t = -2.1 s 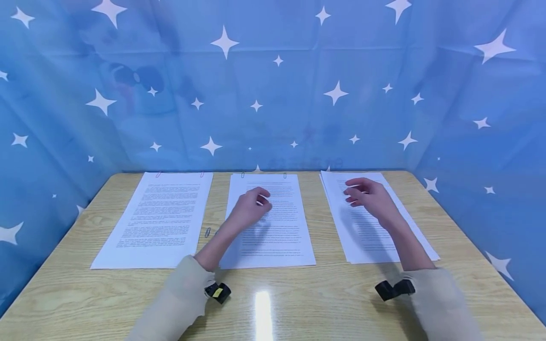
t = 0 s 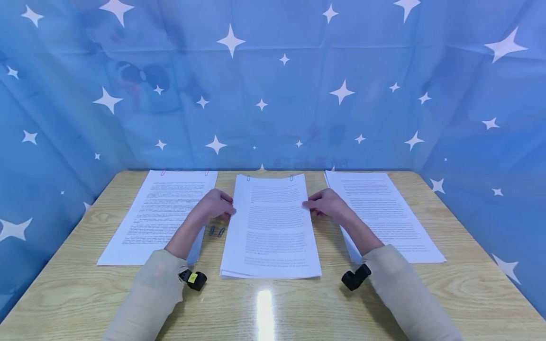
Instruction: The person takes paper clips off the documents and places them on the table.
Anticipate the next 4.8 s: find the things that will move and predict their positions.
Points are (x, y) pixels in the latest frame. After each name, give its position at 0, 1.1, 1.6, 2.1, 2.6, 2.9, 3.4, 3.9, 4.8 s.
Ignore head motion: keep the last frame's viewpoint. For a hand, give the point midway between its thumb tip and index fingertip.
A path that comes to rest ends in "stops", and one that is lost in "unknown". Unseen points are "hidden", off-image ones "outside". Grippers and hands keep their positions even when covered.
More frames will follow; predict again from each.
printed paper stack with faint text: (271, 224) (280, 210) (281, 212) (285, 214) (288, 218) (289, 217) (289, 219) (290, 226) (290, 230)
green paper clip: (248, 178) (248, 148) (246, 147) (251, 147) (255, 150) (255, 149) (252, 152) (248, 162) (248, 168)
green paper clip: (292, 178) (305, 148) (307, 145) (314, 148) (318, 151) (322, 151) (322, 152) (319, 156) (318, 158)
left hand: (240, 207) (246, 197) (247, 201) (249, 204) (251, 207) (251, 205) (245, 176) (251, 159) (254, 163)
right hand: (311, 204) (324, 190) (327, 193) (335, 196) (333, 196) stops

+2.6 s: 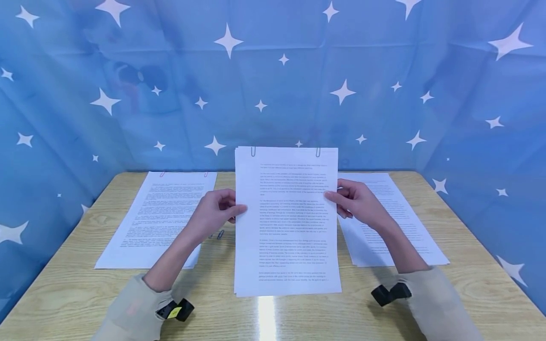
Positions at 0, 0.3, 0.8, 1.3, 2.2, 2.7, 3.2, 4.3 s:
printed paper stack with faint text: (288, 220) (288, 219) (289, 221) (290, 228) (290, 232) (291, 233) (294, 228) (293, 226)
green paper clip: (253, 151) (254, 150) (251, 153) (247, 163) (246, 169) (236, 162) (231, 166) (216, 215)
left hand: (250, 209) (250, 207) (244, 177) (249, 161) (252, 164) (242, 157) (235, 161) (222, 213)

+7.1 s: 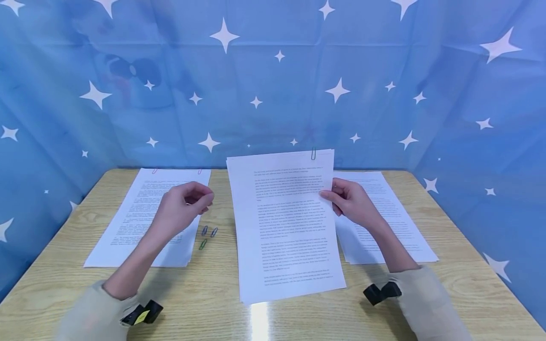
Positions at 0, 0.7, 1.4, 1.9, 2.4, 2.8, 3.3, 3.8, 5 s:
printed paper stack with faint text: (284, 224) (282, 224) (278, 228) (276, 230) (276, 232) (277, 234) (276, 236) (276, 237) (279, 229)
green paper clip: (313, 153) (310, 156) (303, 160) (300, 162) (297, 164) (296, 168) (298, 169) (299, 167) (267, 172)
left hand: (218, 198) (242, 176) (275, 165) (294, 155) (304, 158) (304, 162) (305, 164) (306, 161) (275, 166)
right hand: (329, 195) (325, 197) (322, 201) (317, 199) (317, 201) (316, 199) (315, 198) (315, 199) (320, 195)

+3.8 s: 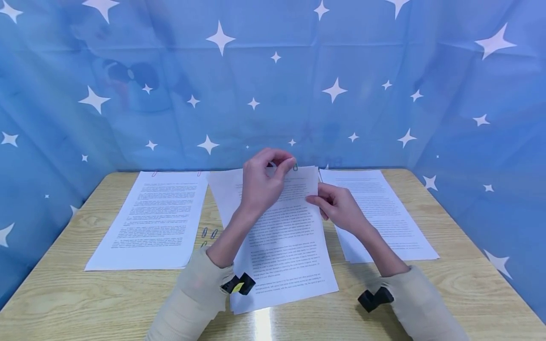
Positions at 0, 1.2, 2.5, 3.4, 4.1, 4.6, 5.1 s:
printed paper stack with faint text: (275, 237) (278, 229) (278, 228) (278, 228) (278, 228) (278, 227) (278, 223)
green paper clip: (295, 167) (264, 172) (218, 222) (211, 244) stops
left hand: (302, 161) (272, 166) (225, 217) (220, 241) (216, 234) (216, 210) (238, 204)
right hand: (313, 199) (319, 195) (319, 194) (319, 195) (320, 196) (319, 193) (321, 189)

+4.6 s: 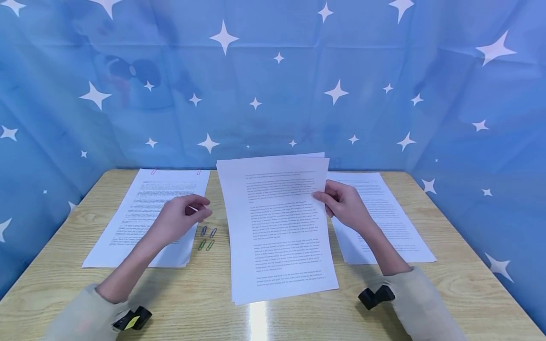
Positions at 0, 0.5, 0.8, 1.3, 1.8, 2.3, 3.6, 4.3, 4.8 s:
printed paper stack with faint text: (279, 227) (279, 223) (280, 216) (279, 210) (273, 203) (271, 205) (268, 215) stops
left hand: (216, 209) (239, 203) (244, 208) (243, 203) (241, 192) (242, 190) (239, 200) (225, 197) (196, 197)
right hand: (320, 194) (322, 190) (325, 187) (327, 188) (322, 191) (318, 191) (310, 201) (314, 194) (293, 190)

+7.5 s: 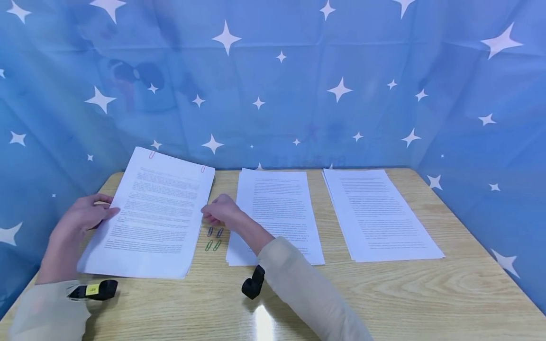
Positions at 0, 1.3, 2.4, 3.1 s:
printed paper stack with pink clips: (157, 214) (180, 199) (255, 201) (279, 220)
right hand: (209, 214) (231, 193) (303, 185) (326, 204)

